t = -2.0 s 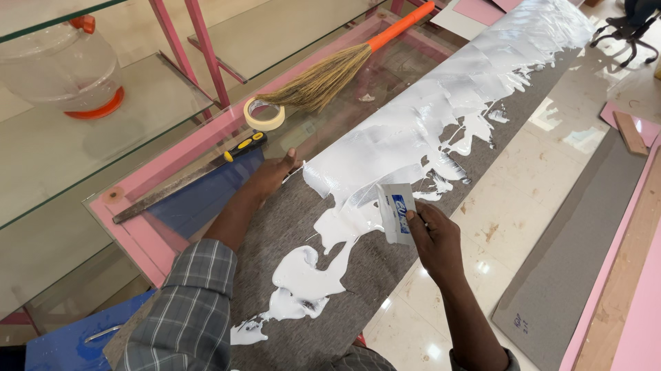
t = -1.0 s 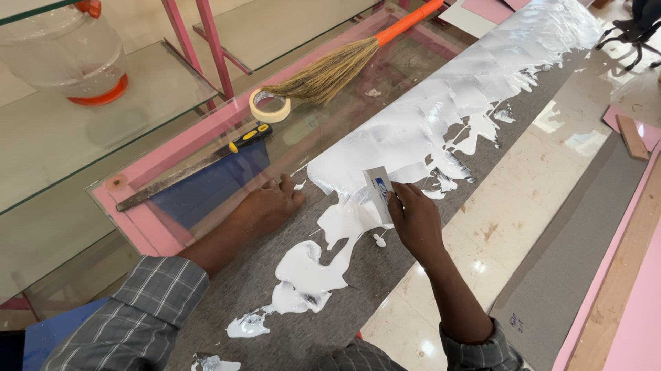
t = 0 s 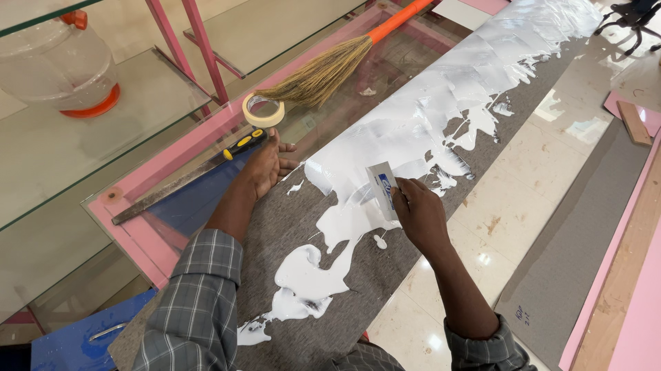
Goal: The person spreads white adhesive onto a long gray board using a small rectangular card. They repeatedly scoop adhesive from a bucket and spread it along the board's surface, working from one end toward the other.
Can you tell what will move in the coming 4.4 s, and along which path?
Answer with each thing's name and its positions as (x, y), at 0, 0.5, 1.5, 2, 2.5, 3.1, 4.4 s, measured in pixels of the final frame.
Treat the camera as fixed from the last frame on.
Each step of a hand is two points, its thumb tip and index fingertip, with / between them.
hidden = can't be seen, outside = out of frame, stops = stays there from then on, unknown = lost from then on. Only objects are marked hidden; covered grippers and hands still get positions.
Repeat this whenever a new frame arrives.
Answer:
small rectangular spreader card with blue logo: (384, 189) (382, 189) (376, 191) (365, 185) (382, 166) (345, 166) (332, 161)
left hand: (270, 130)/(295, 150) (288, 158)/(290, 148) (266, 251)/(256, 252) (139, 306)/(105, 276) (33, 364)/(56, 338) outside/(44, 342) outside/(9, 314)
right hand: (394, 189)/(395, 183) (393, 190)/(392, 183) (386, 190)/(385, 182) (377, 189)/(376, 182) (393, 174)/(393, 175) (354, 182)/(354, 174) (339, 168)/(345, 170)

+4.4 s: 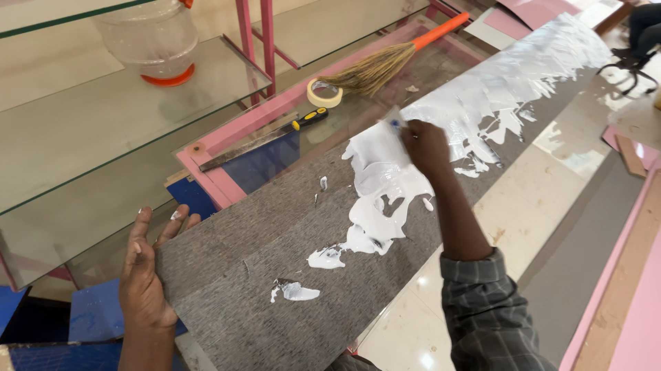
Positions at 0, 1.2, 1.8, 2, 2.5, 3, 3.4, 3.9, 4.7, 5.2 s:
small rectangular spreader card with blue logo: (396, 127) (280, 229) (365, 161) (396, 162) (343, 131) (305, 140) (370, 165) (288, 163) (349, 153) (315, 180)
left hand: (135, 242)/(149, 209) (131, 247)/(170, 218) (103, 253)/(177, 217) (108, 250)/(175, 218) (110, 247)/(174, 217) (115, 243)/(177, 216) (117, 235)/(172, 207) (116, 238)/(173, 214) (123, 243)/(176, 222) (113, 249)/(169, 220)
right hand: (402, 132)/(404, 137) (286, 244)/(294, 240) (373, 173)/(374, 173) (399, 165)/(402, 168) (353, 126)/(358, 136) (321, 151)/(325, 155) (373, 163)/(374, 168) (305, 169)/(307, 159) (361, 157)/(363, 151) (321, 184)/(324, 189)

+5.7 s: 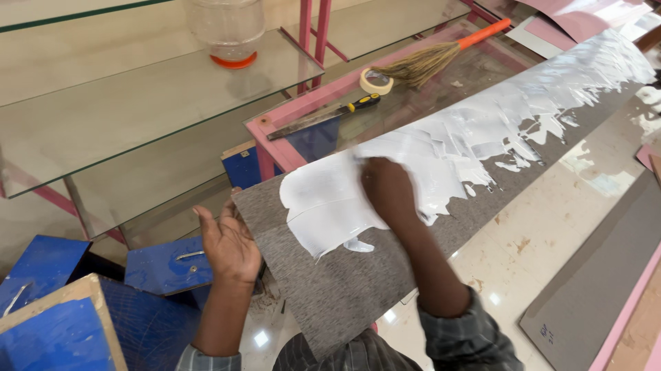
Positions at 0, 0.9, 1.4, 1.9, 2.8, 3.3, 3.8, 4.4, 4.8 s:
small rectangular spreader card with blue logo: (358, 162) (363, 146) (293, 169) (221, 187) (239, 189) (233, 184) (239, 180) (240, 219) (396, 163)
left hand: (193, 210)/(242, 192) (193, 220)/(242, 197) (191, 235)/(240, 210) (197, 240)/(244, 214) (200, 245)/(245, 217) (200, 242)/(246, 214) (201, 245)/(248, 218) (203, 251)/(250, 223) (221, 273)/(256, 254)
right hand: (363, 171)/(365, 172) (367, 159)/(371, 166) (301, 178)/(303, 180) (238, 213)/(240, 197) (256, 222)/(255, 206) (244, 211)/(245, 197) (252, 216)/(256, 195) (263, 230)/(260, 216) (404, 172)/(405, 171)

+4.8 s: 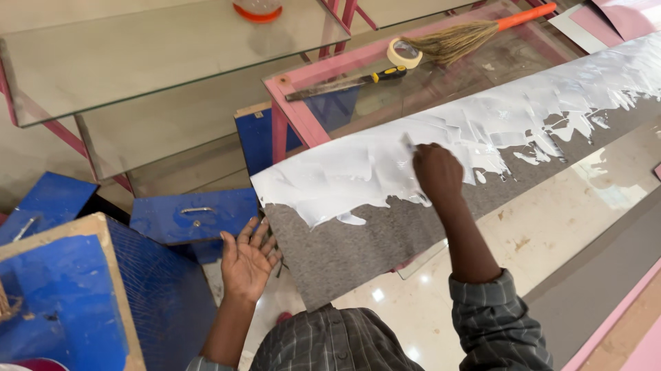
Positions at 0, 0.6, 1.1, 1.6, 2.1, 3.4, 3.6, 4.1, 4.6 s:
small rectangular spreader card with blue logo: (410, 145) (311, 236) (304, 261) (324, 209) (291, 217) (295, 215) (323, 213) (296, 194) (293, 259)
left hand: (222, 233)/(258, 219) (236, 296)/(281, 264) (254, 317)/(282, 276) (247, 298)/(280, 268) (248, 292)/(288, 270) (249, 299)/(289, 280) (255, 299)/(293, 286) stops
right hand: (417, 155)/(419, 155) (338, 238)/(336, 232) (327, 279)/(321, 267) (333, 221)/(332, 213) (302, 230)/(304, 223) (300, 215)/(304, 212) (333, 207)/(327, 205) (315, 199)/(306, 188) (318, 264)/(304, 252)

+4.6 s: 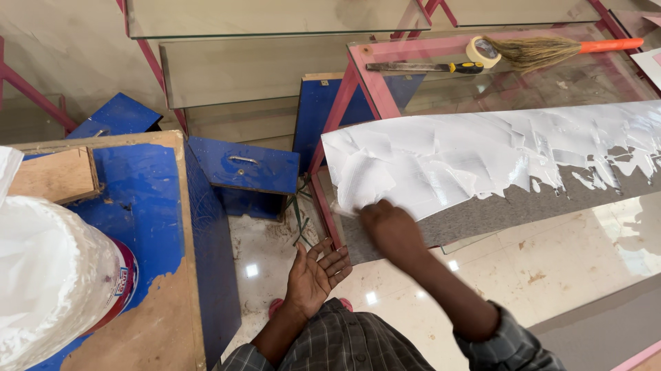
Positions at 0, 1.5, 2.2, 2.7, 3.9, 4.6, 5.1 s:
small rectangular spreader card with blue logo: (347, 209) (399, 170) (376, 200) (391, 190) (407, 213) (402, 198) (422, 197)
left hand: (297, 243)/(331, 241) (301, 262)/(329, 251) (314, 254)/(331, 245) (334, 246)/(332, 236) (359, 218)/(360, 212) outside (219, 291)/(212, 291)
right hand: (369, 220)/(358, 206) (404, 176)/(400, 168) (392, 206)/(392, 204) (414, 190)/(404, 185) (418, 212)/(412, 209) (412, 197)/(410, 190) (431, 197)/(429, 190)

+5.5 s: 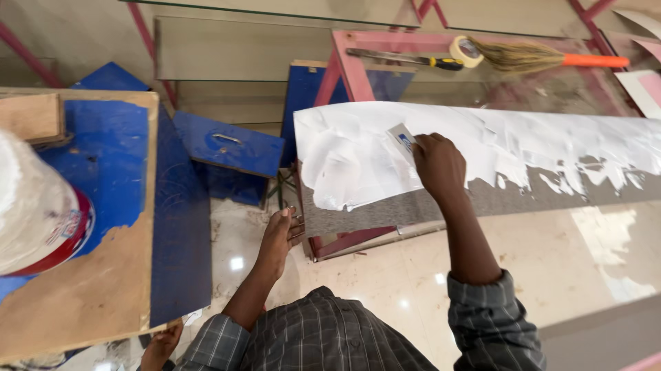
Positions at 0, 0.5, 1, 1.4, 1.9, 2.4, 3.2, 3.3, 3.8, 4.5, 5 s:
small rectangular spreader card with blue logo: (405, 142) (343, 192) (414, 166) (418, 174) (417, 173) (409, 166) (403, 163) (400, 156) (408, 147) (419, 166) (386, 174)
left hand: (286, 211)/(296, 208) (276, 208)/(308, 205) (334, 206)/(336, 195) (366, 189)/(369, 173) (359, 180)/(359, 174) (319, 179)/(329, 173) (121, 228)/(74, 222) (86, 252)/(8, 256) (93, 255)/(13, 262) (288, 214)/(283, 213) (317, 202)/(304, 187)
right hand: (416, 148)/(416, 144) (356, 210)/(357, 200) (425, 177)/(425, 172) (428, 181)/(429, 177) (428, 180)/(429, 177) (419, 173)/(420, 167) (409, 165)/(416, 160) (406, 159)/(413, 154) (415, 151)/(418, 149) (431, 173)/(432, 165) (405, 186)/(399, 176)

